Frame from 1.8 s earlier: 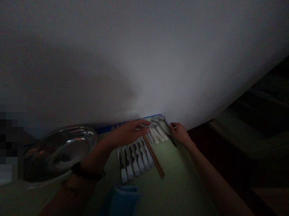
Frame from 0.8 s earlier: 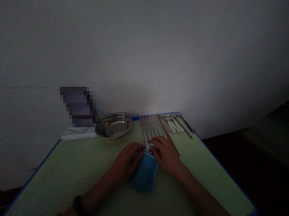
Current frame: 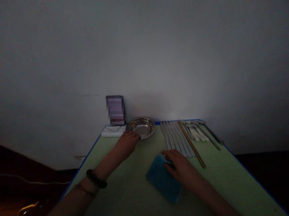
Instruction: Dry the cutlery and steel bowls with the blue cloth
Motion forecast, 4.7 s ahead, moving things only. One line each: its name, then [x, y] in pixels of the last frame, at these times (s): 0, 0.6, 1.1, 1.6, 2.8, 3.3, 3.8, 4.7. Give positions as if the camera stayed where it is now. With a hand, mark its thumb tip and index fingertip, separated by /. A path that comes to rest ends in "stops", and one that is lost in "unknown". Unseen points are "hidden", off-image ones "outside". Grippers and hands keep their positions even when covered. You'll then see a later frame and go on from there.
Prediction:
blue cloth: [165, 179] [172, 156] [181, 120] [198, 116] [179, 136] [160, 128] [166, 130] [164, 127]
steel bowl: [140, 128] [140, 131] [148, 130] [153, 132] [168, 138] [157, 146] [151, 132] [152, 139]
left hand: [134, 139]/[140, 142] [136, 136]/[137, 136] [141, 128]/[151, 129] [140, 131]/[149, 139] [146, 128]/[162, 133] [153, 127]/[159, 128] [148, 116]/[149, 120] unknown
right hand: [166, 164]/[160, 155] [174, 139]/[171, 135] [185, 108]/[179, 106] [202, 99]/[200, 99] [171, 123]/[173, 123] [162, 124]/[160, 121] [164, 115]/[165, 119] [161, 121]/[162, 123]

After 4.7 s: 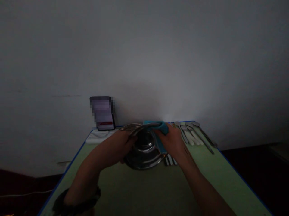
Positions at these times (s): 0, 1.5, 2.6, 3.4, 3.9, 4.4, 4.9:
blue cloth: [158, 131] [162, 134] [159, 135] [162, 129] [158, 136] [159, 131] [157, 137]
steel bowl: [145, 146] [147, 127] [146, 126] [148, 148] [148, 125] [146, 154] [148, 126]
right hand: [155, 129]/[157, 130] [161, 124]/[161, 130] [158, 125]/[157, 129] [158, 126]/[161, 129] [156, 129]/[157, 124] [154, 133]/[154, 132] [158, 127]/[155, 125]

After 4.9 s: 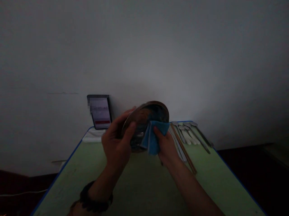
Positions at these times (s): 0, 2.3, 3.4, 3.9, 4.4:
blue cloth: [154, 136] [136, 143] [139, 141] [154, 125] [152, 126]
steel bowl: [146, 125] [146, 126] [142, 126] [145, 134] [145, 127]
left hand: [134, 122]/[131, 110] [130, 116]/[138, 119] [123, 116]/[133, 123] [129, 119]/[138, 123] unknown
right hand: [155, 126]/[153, 125] [134, 150]/[128, 132] [136, 154]/[128, 137] [153, 138]/[147, 133] [156, 129]/[158, 122]

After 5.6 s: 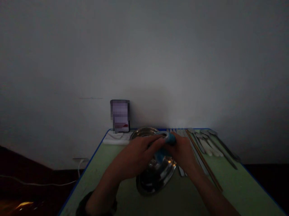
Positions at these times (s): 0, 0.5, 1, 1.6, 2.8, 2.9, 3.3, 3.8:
blue cloth: [166, 142] [159, 128] [159, 127] [163, 132] [162, 131] [165, 127] [170, 125] [169, 129]
steel bowl: [156, 168] [151, 125] [149, 145] [148, 141] [159, 152] [161, 147] [159, 122] [165, 147]
left hand: [163, 139]/[169, 142] [138, 122]/[139, 118] [139, 135]/[141, 142] [141, 132]/[142, 136] [150, 136]/[153, 140] [153, 130]/[153, 139] [154, 124]/[152, 118] [162, 133]/[165, 125]
right hand: [162, 141]/[164, 141] [157, 125]/[157, 123] [158, 128]/[160, 129] [161, 131]/[158, 129] [165, 132]/[164, 132] [167, 126]/[168, 126] [169, 122]/[167, 118] [169, 127]/[172, 127]

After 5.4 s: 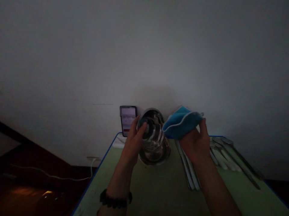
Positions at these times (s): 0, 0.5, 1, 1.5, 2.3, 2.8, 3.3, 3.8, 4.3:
blue cloth: [182, 123] [173, 133] hidden hidden [157, 133] [178, 123] [175, 139] [167, 146] [171, 140]
steel bowl: [151, 128] [156, 126] [151, 129] [160, 132] [163, 134] [167, 136] [163, 153] [164, 170] [163, 129]
left hand: [146, 122]/[142, 116] [153, 123]/[146, 115] [148, 124]/[144, 115] [156, 126]/[153, 120] [151, 122]/[153, 118] [167, 128]/[167, 117] [160, 130]/[166, 128] [165, 141]/[172, 140] [154, 123]/[154, 118]
right hand: [204, 117]/[186, 113] [187, 125]/[175, 124] unknown

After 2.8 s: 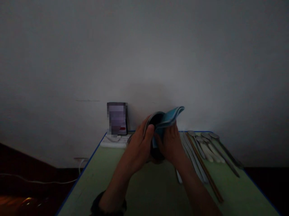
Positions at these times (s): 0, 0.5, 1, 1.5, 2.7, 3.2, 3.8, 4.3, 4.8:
blue cloth: [167, 120] [164, 136] [156, 144] [161, 137] [168, 134] [170, 127] [169, 133] [161, 135] [171, 132]
steel bowl: [155, 133] [152, 150] [152, 168] [152, 127] [152, 141] [157, 142] [155, 135] [155, 152] [163, 122]
left hand: [154, 125]/[155, 115] [147, 127]/[155, 125] [152, 139]/[160, 137] [141, 121]/[142, 116] [148, 135]/[149, 139] [147, 138]/[150, 137] [151, 135]/[149, 141] [146, 142]/[151, 144] [161, 133]/[160, 128]
right hand: [156, 134]/[165, 119] [162, 126]/[163, 119] [153, 140]/[154, 135] [159, 131]/[158, 128] [165, 132]/[164, 126] [170, 126]/[170, 125] [165, 129]/[166, 122] [161, 133]/[162, 131] [170, 126]/[171, 121]

